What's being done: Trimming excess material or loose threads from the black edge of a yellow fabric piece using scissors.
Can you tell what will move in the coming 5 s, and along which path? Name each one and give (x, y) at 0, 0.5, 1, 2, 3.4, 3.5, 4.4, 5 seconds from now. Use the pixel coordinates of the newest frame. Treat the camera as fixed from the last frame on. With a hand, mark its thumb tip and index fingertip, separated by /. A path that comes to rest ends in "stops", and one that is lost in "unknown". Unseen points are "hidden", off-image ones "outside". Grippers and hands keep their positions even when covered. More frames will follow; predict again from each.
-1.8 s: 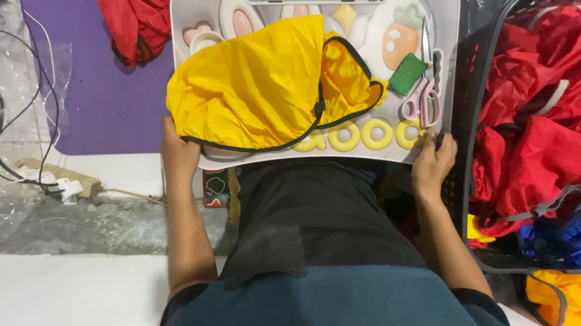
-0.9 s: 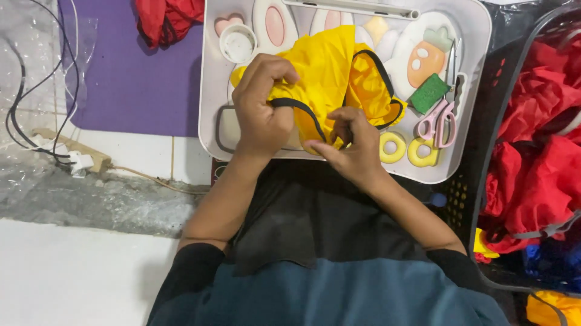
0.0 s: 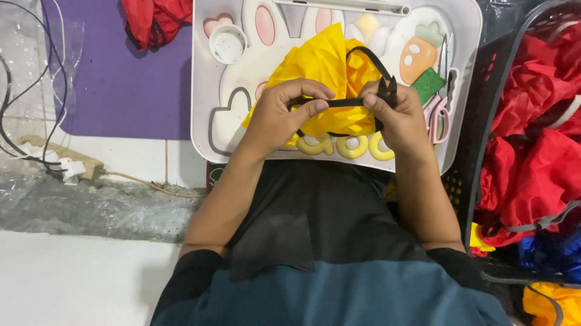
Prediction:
yellow fabric piece with black trim: (325, 80) (333, 85) (335, 81) (334, 81) (334, 85) (333, 86) (340, 84) (332, 87)
black thread snips: (387, 94) (375, 105) (363, 116) (385, 113) (363, 118) (363, 118) (372, 148) (380, 168)
left hand: (327, 107)/(328, 102) (327, 98)/(328, 99) (334, 103)/(338, 104) (336, 105)/(341, 103) (329, 110)/(336, 113) (329, 111)/(338, 111) (321, 118)/(317, 122) (321, 123)/(325, 127)
right hand: (364, 94)/(363, 98) (418, 113)/(425, 78) (354, 120)/(366, 101) (382, 117)/(390, 97) (358, 123)/(365, 105) (360, 122)/(364, 107) (365, 119)/(367, 123) (382, 129)/(379, 131)

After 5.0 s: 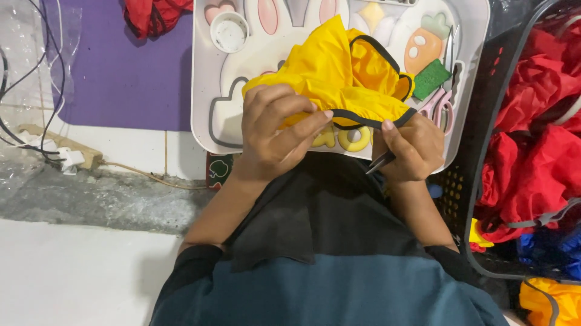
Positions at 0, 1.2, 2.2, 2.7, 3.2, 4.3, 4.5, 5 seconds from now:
yellow fabric piece with black trim: (334, 77) (341, 90) (329, 89) (326, 91) (325, 92) (335, 97) (337, 98) (334, 85)
black thread snips: (381, 161) (434, 106) (380, 154) (392, 151) (419, 94) (386, 58) (404, 85) (350, 104)
left hand: (323, 114)/(327, 118) (298, 94)/(304, 114) (291, 98)/(296, 121) (289, 109)/(284, 122) (281, 88)/(285, 91) (314, 107)/(322, 92) (313, 106)/(329, 96) (323, 111)/(339, 100)
right hand: (384, 122)/(381, 124) (402, 103)/(403, 108) (379, 109)/(372, 113) (395, 103)/(394, 115) (391, 71)/(387, 73) (373, 57)/(382, 41) (391, 85)/(406, 57) (346, 113)/(352, 92)

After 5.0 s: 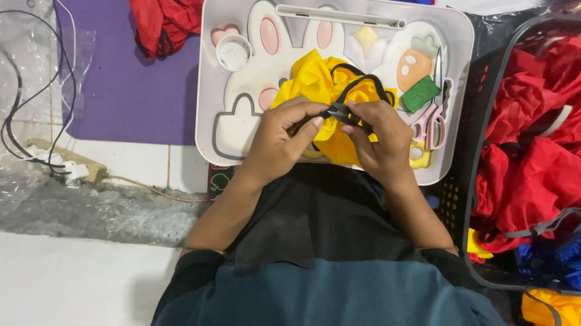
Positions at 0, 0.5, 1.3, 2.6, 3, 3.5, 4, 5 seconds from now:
yellow fabric piece with black trim: (331, 98) (334, 103) (334, 77) (316, 104) (314, 103) (311, 108) (312, 108) (303, 99)
black thread snips: (347, 115) (371, 108) (383, 145) (425, 101) (412, 104) (389, 113) (370, 123) (353, 124)
left hand: (321, 121)/(336, 111) (319, 118)/(334, 107) (279, 117)/(288, 120) (309, 131)/(302, 130) (307, 125)/(299, 124) (316, 128)/(312, 124) (322, 119)/(310, 117) (325, 119)/(311, 124)
right hand: (343, 124)/(348, 104) (371, 115)/(375, 97) (373, 88)/(374, 103) (400, 95)/(388, 100) (388, 101)/(377, 105) (362, 106)/(357, 107) (361, 129)/(372, 102) (348, 130)/(355, 109)

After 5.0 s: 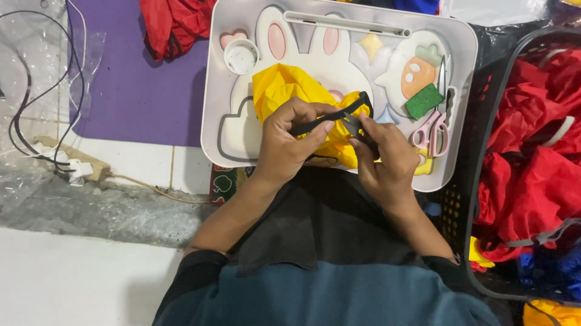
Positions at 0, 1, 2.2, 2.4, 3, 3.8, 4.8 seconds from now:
yellow fabric piece with black trim: (310, 104) (312, 106) (323, 115) (322, 114) (313, 120) (320, 112) (312, 116)
black thread snips: (358, 129) (359, 130) (431, 102) (427, 102) (411, 99) (362, 139) (412, 107)
left hand: (331, 124)/(317, 129) (332, 123)/(315, 130) (311, 119)/(318, 136) (319, 130)/(312, 136) (307, 128)/(318, 134) (300, 112)/(300, 110) (304, 113)/(310, 135)
right hand: (353, 135)/(360, 116) (353, 133)/(360, 115) (407, 105)/(417, 104) (403, 104)/(413, 102) (387, 104)/(394, 102) (357, 99)/(356, 110) (385, 110)/(381, 111)

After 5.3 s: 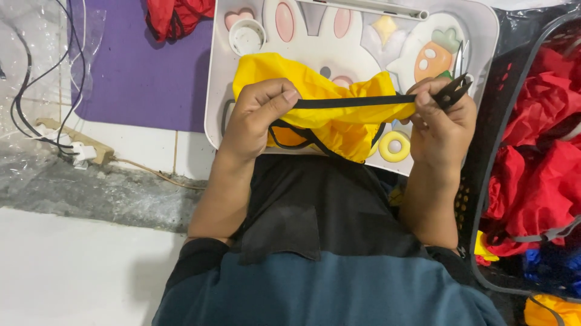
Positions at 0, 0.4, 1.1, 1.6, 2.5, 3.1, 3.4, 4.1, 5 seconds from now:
yellow fabric piece with black trim: (325, 104) (324, 105) (328, 102) (331, 91) (331, 86) (330, 107) (330, 112) (331, 110) (333, 99)
black thread snips: (452, 91) (457, 90) (410, 113) (397, 128) (387, 115) (419, 82) (405, 83) (374, 105) (357, 111)
left hand: (295, 90)/(295, 116) (281, 82)/(285, 102) (326, 108)/(341, 83) (319, 99)/(318, 98) (336, 101)/(346, 88) (331, 89)/(347, 106) (327, 79)/(342, 92) (321, 93)/(344, 101) (339, 104)/(352, 100)
right hand: (422, 90)/(415, 94) (425, 89)/(420, 89) (382, 97)/(395, 74) (377, 91)/(382, 89) (370, 98)/(368, 96) (387, 85)/(377, 83) (369, 85)/(363, 80) (377, 116)/(378, 86) (357, 122)/(360, 101)

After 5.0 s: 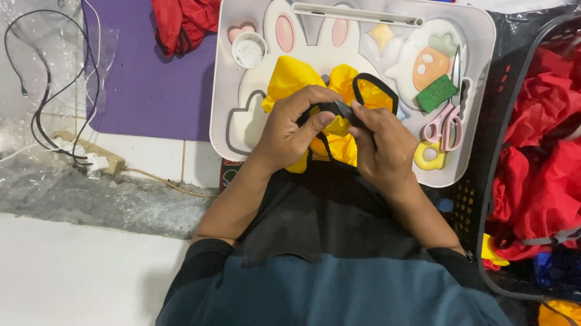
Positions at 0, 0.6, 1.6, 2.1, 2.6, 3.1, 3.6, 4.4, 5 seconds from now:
yellow fabric piece with black trim: (325, 104) (324, 104) (323, 104) (324, 107) (325, 110) (323, 111) (324, 112) (313, 100) (325, 109)
black thread snips: (350, 115) (349, 118) (353, 121) (354, 118) (351, 122) (371, 116) (351, 123) (382, 112) (360, 111)
left hand: (331, 109)/(344, 104) (330, 111)/(344, 105) (334, 113)/(346, 108) (331, 109)/(345, 110) (329, 115)/(343, 116) (332, 119)/(344, 125) (331, 120)/(344, 123) (318, 91)/(334, 82) (320, 99)/(335, 99)
right hand: (351, 126)/(353, 106) (348, 129)/(350, 106) (354, 131)/(352, 105) (359, 126)/(353, 106) (354, 129)/(347, 107) (376, 124)/(366, 104) (355, 130)/(349, 110) (383, 126)/(386, 100) (361, 116)/(359, 89)

